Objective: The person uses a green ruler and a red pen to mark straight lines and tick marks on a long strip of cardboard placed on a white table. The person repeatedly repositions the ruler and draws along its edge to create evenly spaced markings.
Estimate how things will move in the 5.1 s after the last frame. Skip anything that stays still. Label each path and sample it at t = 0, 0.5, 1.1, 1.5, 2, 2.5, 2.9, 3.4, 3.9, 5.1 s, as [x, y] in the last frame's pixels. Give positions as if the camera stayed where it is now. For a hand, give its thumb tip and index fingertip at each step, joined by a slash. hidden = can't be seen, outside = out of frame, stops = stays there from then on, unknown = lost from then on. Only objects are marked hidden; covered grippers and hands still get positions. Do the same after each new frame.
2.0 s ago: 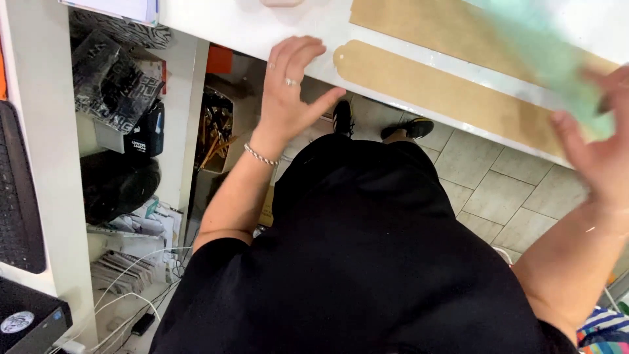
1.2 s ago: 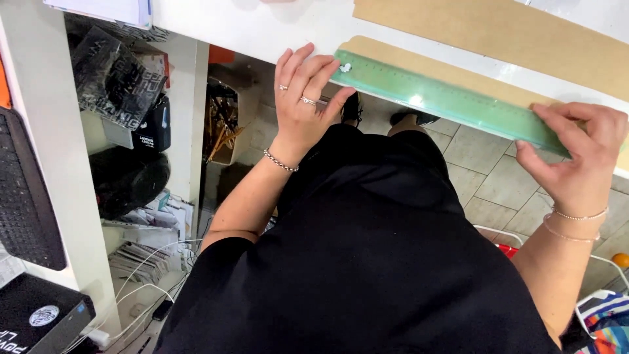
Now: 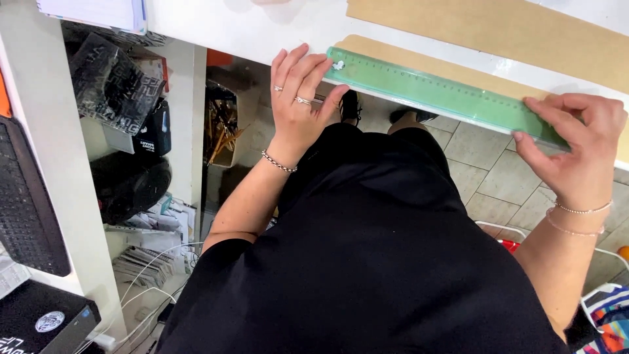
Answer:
left hand: [344, 82]/[330, 63] [344, 83]/[329, 63] [363, 104]/[356, 80] [388, 120]/[386, 85] [390, 118]/[386, 83] [392, 119]/[387, 83] [390, 116]/[387, 83] [385, 118]/[388, 81] [375, 102]/[389, 82] [385, 121]/[393, 78]
right hand: [514, 127]/[529, 103] [513, 126]/[527, 101] [513, 128]/[526, 101] [512, 127]/[524, 102] [512, 126]/[526, 101] [512, 127]/[526, 101] [512, 127]/[526, 102] [514, 127]/[524, 102] [516, 127]/[526, 101] [520, 102]/[534, 83]

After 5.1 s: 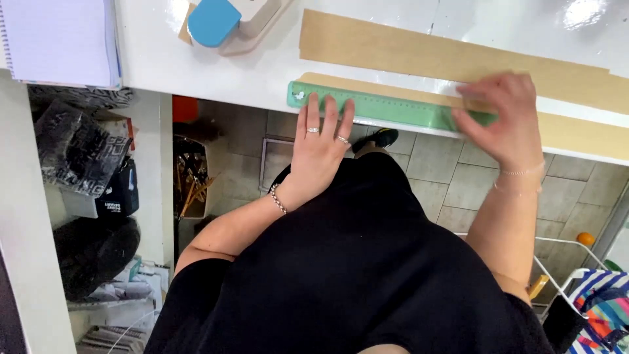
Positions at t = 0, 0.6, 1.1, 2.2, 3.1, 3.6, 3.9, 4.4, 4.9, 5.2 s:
red pen: hidden outside outside [414, 51] [406, 60] [389, 61] [380, 57] stops
left hand: [349, 139]/[349, 101] [349, 140]/[352, 102] [348, 140]/[351, 99] [339, 141]/[350, 98] [340, 134]/[348, 110] [346, 133]/[355, 109] stops
right hand: [451, 107]/[457, 92] outside outside [368, 75]/[378, 64] [362, 82]/[369, 78] [348, 77]/[350, 76] [346, 68]/[347, 70] stops

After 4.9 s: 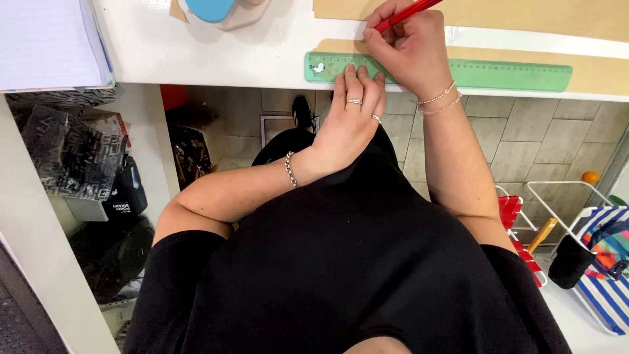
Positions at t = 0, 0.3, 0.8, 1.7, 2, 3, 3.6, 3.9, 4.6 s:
green ruler: [437, 73] [438, 73] [441, 72] [438, 74] [437, 74] [439, 64] [436, 67] [437, 63] [460, 64]
red pen: [405, 14] [405, 14] [409, 13] [409, 12] [410, 12] outside [423, 1] outside outside
left hand: [371, 100]/[380, 73] [371, 102]/[380, 75] [370, 102]/[379, 76] [369, 103]/[380, 76] [369, 103]/[378, 76] [369, 110]/[384, 66] [369, 113]/[384, 68] [368, 113]/[383, 68] [387, 82]/[397, 54]
right hand: [367, 30]/[367, 35] [367, 30]/[367, 35] [366, 31]/[368, 34] [367, 30]/[368, 32] [366, 34]/[367, 35] [384, 33]/[385, 39] [386, 34]/[386, 37] [386, 33]/[386, 29] [397, 8]/[400, 5]

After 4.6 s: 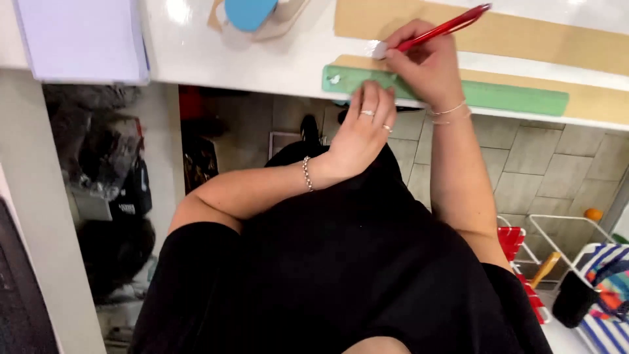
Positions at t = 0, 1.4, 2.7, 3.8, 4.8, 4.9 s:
green ruler: [444, 92] [421, 98] stops
red pen: [435, 31] [394, 51] [384, 60] stops
left hand: [384, 112]/[390, 89] [369, 130]/[378, 107] stops
right hand: [385, 54]/[387, 51] [356, 67]/[362, 66] [357, 70]/[360, 69] [356, 79]/[360, 79] [359, 75]/[363, 73] [357, 73]/[362, 74]

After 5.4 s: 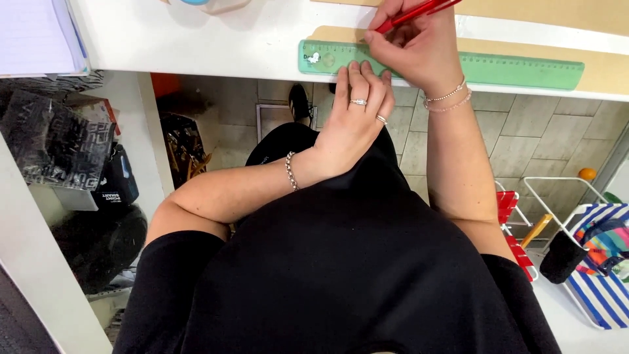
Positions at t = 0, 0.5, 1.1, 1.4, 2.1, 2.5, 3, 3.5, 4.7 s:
green ruler: [440, 67] [439, 66] [439, 66] [443, 65] [445, 64] [449, 57] [453, 61] [439, 64] [476, 61]
red pen: [415, 12] [416, 12] [407, 13] [428, 29] [471, 61] [498, 82] [512, 79] [515, 77] [543, 97]
left hand: [372, 100]/[385, 73] [372, 99]/[384, 74] [373, 99]/[386, 72] [373, 96]/[387, 72] [375, 80]/[385, 75] [374, 83]/[390, 64] [384, 102]/[393, 65] [360, 75]/[340, 53] [391, 87]/[379, 58]
right hand: [365, 33]/[372, 30] [365, 34]/[371, 33] [373, 26]/[381, 25] [418, 13]/[426, 16] unknown

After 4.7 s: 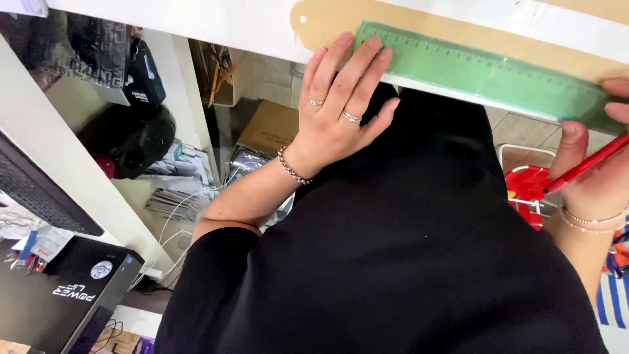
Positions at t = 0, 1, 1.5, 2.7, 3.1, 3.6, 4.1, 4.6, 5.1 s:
green ruler: [526, 87] [557, 88] [562, 87] [590, 92] [577, 88] [565, 91] [560, 97] [567, 99] [576, 106]
red pen: [599, 157] outside outside outside [622, 140] [608, 153] [560, 47] [557, 46] [552, 44]
left hand: [396, 93]/[386, 54] [397, 92]/[388, 54] [399, 92]/[392, 55] [408, 101]/[391, 50] [417, 88]/[440, 63] [405, 86]/[437, 61] [409, 83]/[435, 65] [406, 81]/[435, 64] [404, 87]/[438, 66]
right hand: [575, 119]/[607, 105] [583, 114]/[621, 109] [588, 113]/[619, 110] [593, 110]/[613, 111] [586, 109]/[607, 109] [587, 135]/[566, 61] [474, 24]/[493, 33] stops

